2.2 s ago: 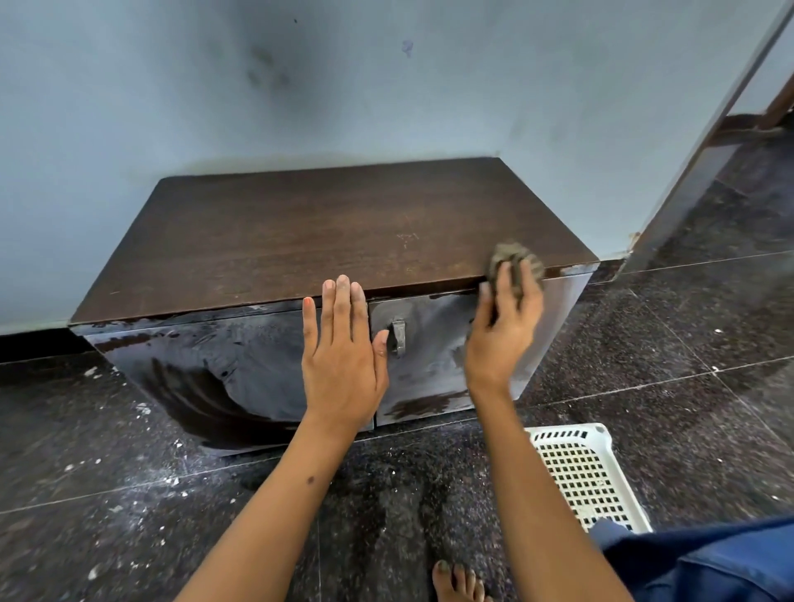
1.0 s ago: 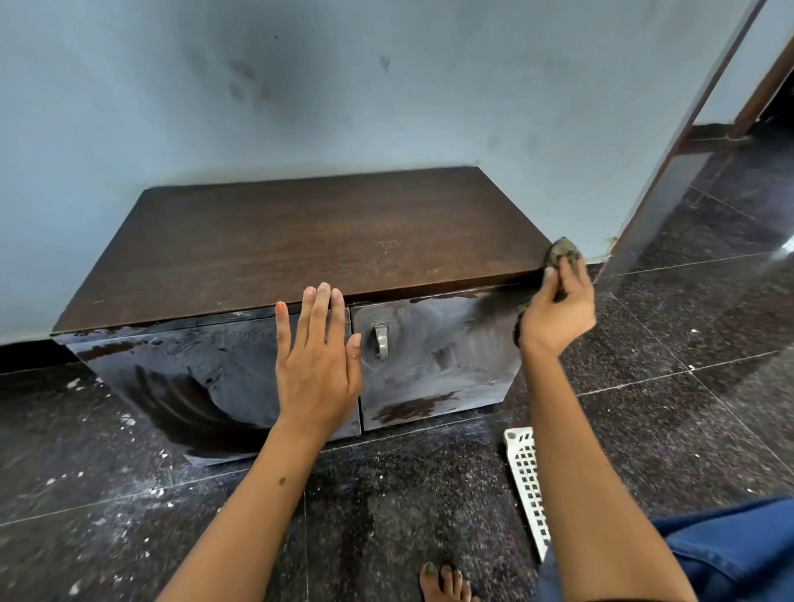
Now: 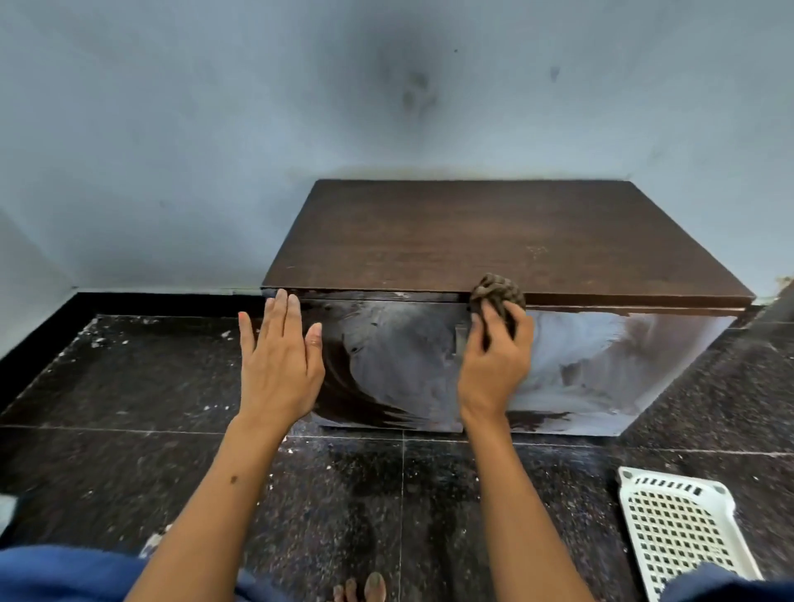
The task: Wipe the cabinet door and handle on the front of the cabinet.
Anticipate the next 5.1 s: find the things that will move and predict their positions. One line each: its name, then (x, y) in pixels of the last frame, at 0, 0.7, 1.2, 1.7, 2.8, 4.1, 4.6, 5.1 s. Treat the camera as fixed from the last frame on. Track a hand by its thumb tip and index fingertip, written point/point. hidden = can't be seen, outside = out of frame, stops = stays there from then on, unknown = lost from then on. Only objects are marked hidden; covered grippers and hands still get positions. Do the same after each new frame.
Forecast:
dark checked cleaning cloth: (496, 297) (342, 300) (317, 298) (328, 289) (531, 368) (520, 339) (519, 359) (539, 325)
left hand: (314, 325)/(290, 292) (262, 295)/(257, 282) (237, 293)/(256, 286) (220, 292)/(258, 286) (338, 296)/(345, 277) (477, 335)/(513, 342) (472, 336)/(503, 347) (465, 342)/(502, 350)
right hand: (476, 317)/(483, 304) (330, 322)/(334, 309) (308, 324)/(314, 310) (310, 317)/(316, 301) (556, 353)/(568, 346) (510, 362)/(514, 343) (507, 382)/(510, 366) (525, 344)/(528, 331)

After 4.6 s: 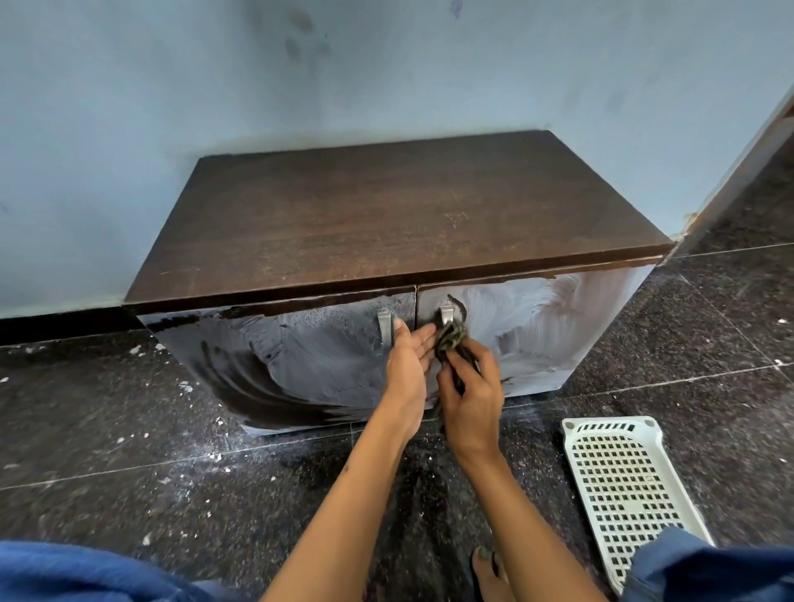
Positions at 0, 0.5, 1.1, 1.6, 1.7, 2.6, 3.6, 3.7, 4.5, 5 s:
dark checked cleaning cloth: (453, 339) (469, 301) (448, 300) (466, 302) (449, 302) (449, 301) (484, 295) (480, 297) (526, 297) (547, 296)
left hand: (400, 323)/(436, 327) (392, 331)/(435, 332) (395, 333)/(443, 334) (399, 332)/(442, 333) (399, 334)/(444, 334) (406, 332)/(443, 333) (405, 334)/(441, 333) (405, 334)/(441, 333) (413, 334)/(442, 333) (419, 335)/(444, 332)
right hand: (443, 366)/(445, 348) (456, 324)/(458, 309) (429, 324)/(433, 307) (443, 324)/(445, 313) (434, 328)/(435, 315) (441, 317)/(439, 300) (474, 317)/(475, 296) (475, 314)/(477, 293) (513, 312)/(519, 292) (533, 310)/(544, 290)

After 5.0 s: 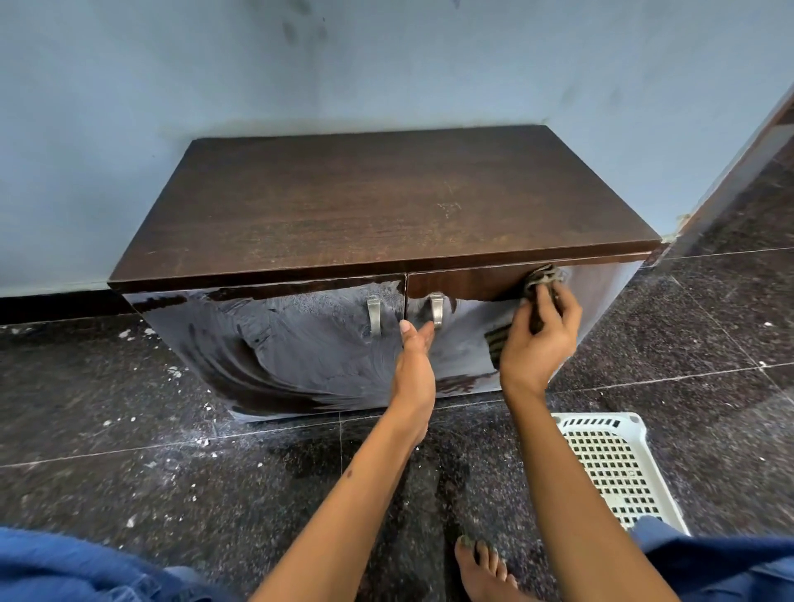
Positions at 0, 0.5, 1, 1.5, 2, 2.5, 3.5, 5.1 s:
dark checked cleaning cloth: (536, 289) (510, 295) (466, 301) (465, 328) (463, 310) (474, 318) (457, 297) hidden
left hand: (407, 323)/(433, 322) (407, 324)/(435, 323) (407, 323)/(433, 320) (406, 321)/(433, 322) (401, 320)/(432, 323) (410, 320)/(436, 321) (409, 320)/(437, 321) (330, 311)/(359, 307)
right hand: (522, 302)/(534, 284) (501, 312)/(505, 293) (457, 323)/(459, 306) (458, 353)/(454, 334) (450, 337)/(449, 318) (470, 338)/(468, 319) (452, 317)/(451, 296) unknown

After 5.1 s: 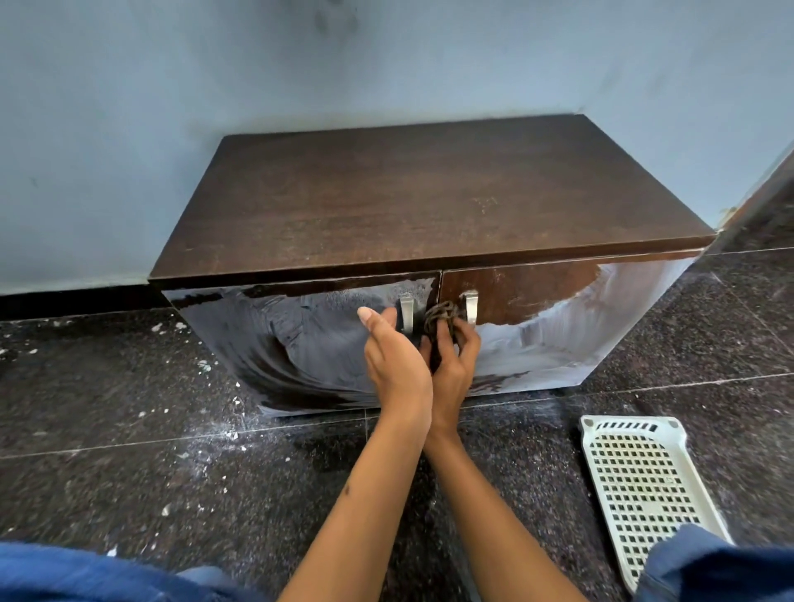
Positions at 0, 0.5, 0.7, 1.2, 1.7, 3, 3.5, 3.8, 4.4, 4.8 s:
dark checked cleaning cloth: hidden hidden hidden (458, 294) (444, 318) (448, 353) (430, 356) (435, 355) (467, 345) (483, 335)
left hand: (364, 309)/(392, 304) (366, 300)/(391, 295) (369, 295)/(393, 288) (363, 290)/(385, 279) (367, 287)/(389, 277) (410, 290)/(440, 303) (390, 286)/(424, 298) (390, 281)/(426, 292) (426, 293)/(455, 308) (454, 302)/(467, 308)

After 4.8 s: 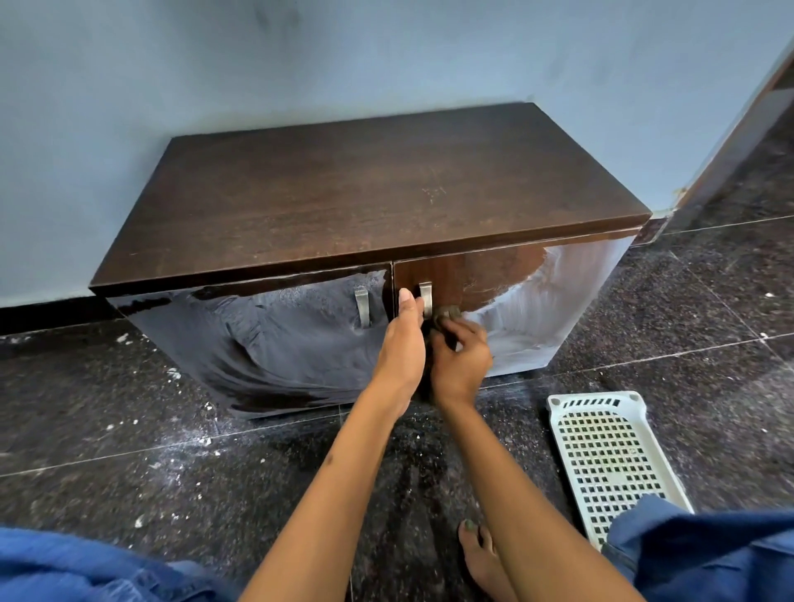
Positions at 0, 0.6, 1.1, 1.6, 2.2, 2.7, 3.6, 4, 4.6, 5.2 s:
dark checked cleaning cloth: (443, 323) (462, 311) (473, 312) (491, 313) (497, 308) (519, 299) (563, 280) (588, 258) (587, 277) (539, 293)
right hand: (440, 331)/(444, 317) (456, 312)/(468, 302) (466, 312)/(487, 292) (496, 312)/(509, 296) (502, 302)/(521, 289) (514, 295)/(534, 281) (555, 285)/(577, 274) (575, 267)/(596, 253) (592, 280)/(611, 268) (534, 298)/(554, 280)

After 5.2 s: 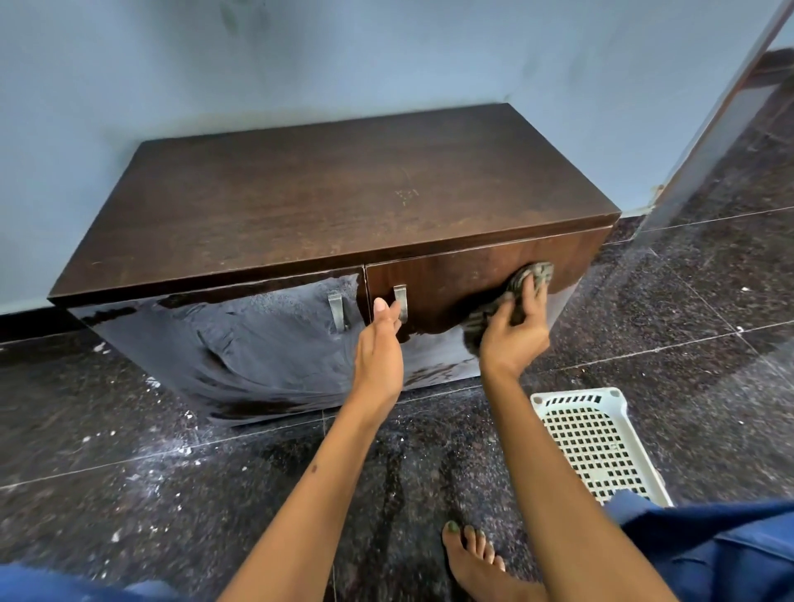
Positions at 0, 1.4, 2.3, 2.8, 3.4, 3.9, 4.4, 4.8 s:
dark checked cleaning cloth: (515, 294) (448, 333) (409, 356) (385, 369) (391, 350) (393, 348) (395, 345) (410, 351)
left hand: (378, 302)/(400, 299) (369, 300)/(400, 303) (366, 294)/(401, 303) (316, 284)/(360, 296) (354, 291)/(386, 303) (399, 323)/(403, 306) (359, 353)/(356, 315) (383, 367)/(376, 326)
right hand: (510, 299)/(529, 281) (446, 329)/(464, 317) (399, 361)/(414, 351) (394, 351)/(411, 345) (369, 361)/(382, 349) (404, 349)/(405, 346) (384, 362)/(395, 342) (400, 366)/(409, 349)

